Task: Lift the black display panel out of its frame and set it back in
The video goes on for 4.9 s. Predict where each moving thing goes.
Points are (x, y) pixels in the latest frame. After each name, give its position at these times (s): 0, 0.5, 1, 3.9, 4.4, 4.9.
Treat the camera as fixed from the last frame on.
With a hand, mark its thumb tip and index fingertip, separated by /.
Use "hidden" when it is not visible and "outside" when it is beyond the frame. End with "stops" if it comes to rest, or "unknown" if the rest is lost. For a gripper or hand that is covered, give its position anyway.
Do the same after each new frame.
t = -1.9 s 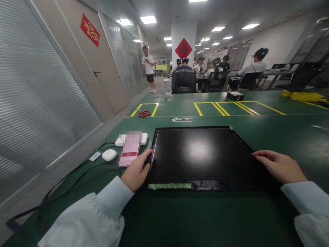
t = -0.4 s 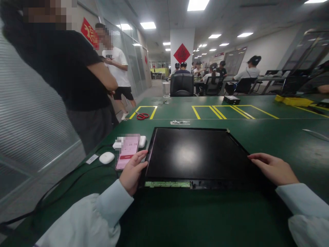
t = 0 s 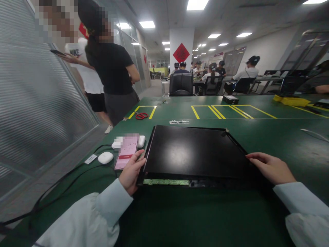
black display panel: (195, 150) (194, 150) (194, 150) hidden hidden (277, 140)
left hand: (148, 159)/(144, 150) (151, 162)/(147, 151) (152, 159)/(155, 150) (161, 188)/(167, 172) stops

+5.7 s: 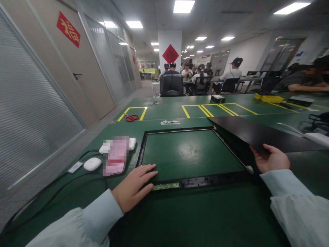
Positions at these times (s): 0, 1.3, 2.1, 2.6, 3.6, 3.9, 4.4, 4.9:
black display panel: (258, 132) (192, 144) (186, 150) stops
left hand: (151, 184)/(158, 173) (131, 160)/(137, 145) (141, 165)/(141, 150) (143, 163)/(142, 152) (146, 165)/(144, 154) (145, 167)/(144, 154) (147, 169)/(144, 155) (144, 166)/(143, 154)
right hand: (262, 146)/(270, 144) (250, 149)/(246, 145) (237, 150)/(236, 147) (236, 151)/(235, 149) (234, 152)/(229, 152) (236, 154)/(230, 151) stops

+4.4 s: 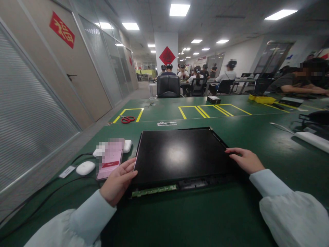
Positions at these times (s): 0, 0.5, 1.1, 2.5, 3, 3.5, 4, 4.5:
left hand: (142, 171)/(139, 157) (139, 169)/(138, 156) (141, 172)/(138, 163) (142, 177)/(142, 166) (117, 150)/(103, 133) (114, 153)/(101, 140) (119, 156)/(106, 139) (118, 156)/(105, 139)
right hand: (231, 155)/(225, 153) (230, 155)/(224, 153) (228, 155)/(224, 155) (228, 156)/(224, 152) (227, 154)/(225, 148) stops

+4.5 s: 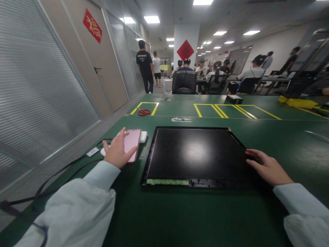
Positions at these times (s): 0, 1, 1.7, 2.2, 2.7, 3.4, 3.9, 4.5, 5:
left hand: (135, 144)/(126, 127) (124, 155)/(119, 135) (127, 151)/(120, 131) (129, 148)/(125, 132) (154, 170)/(161, 159) (151, 164)/(153, 149) (151, 158)/(147, 144) (151, 158)/(147, 144) (153, 159)/(149, 146)

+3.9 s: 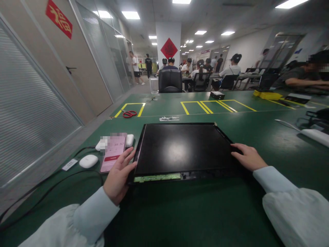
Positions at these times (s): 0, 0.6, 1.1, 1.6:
left hand: (139, 162)/(133, 147) (138, 162)/(134, 148) (140, 162)/(136, 150) (141, 156)/(146, 153)

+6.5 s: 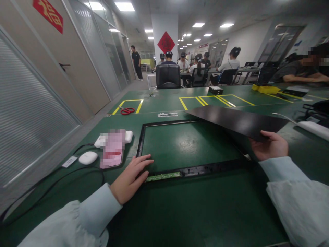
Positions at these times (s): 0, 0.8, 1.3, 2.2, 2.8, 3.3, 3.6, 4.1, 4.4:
black display panel: (235, 119) (195, 138) (180, 141) (186, 143) (186, 142) (186, 142) (186, 141) (184, 139) (185, 143)
left hand: (146, 170)/(154, 161) (134, 157)/(138, 145) (131, 153)/(132, 140) (144, 158)/(141, 143) (146, 155)/(144, 143) (145, 159)/(143, 145) (146, 159)/(144, 145) (145, 155)/(143, 142) (144, 160)/(144, 148)
right hand: (260, 133)/(264, 124) (255, 128)/(239, 128) (247, 131)/(239, 129) (241, 134)/(235, 138) (237, 136)/(232, 140) (233, 138)/(230, 140) (231, 141)/(230, 142) stops

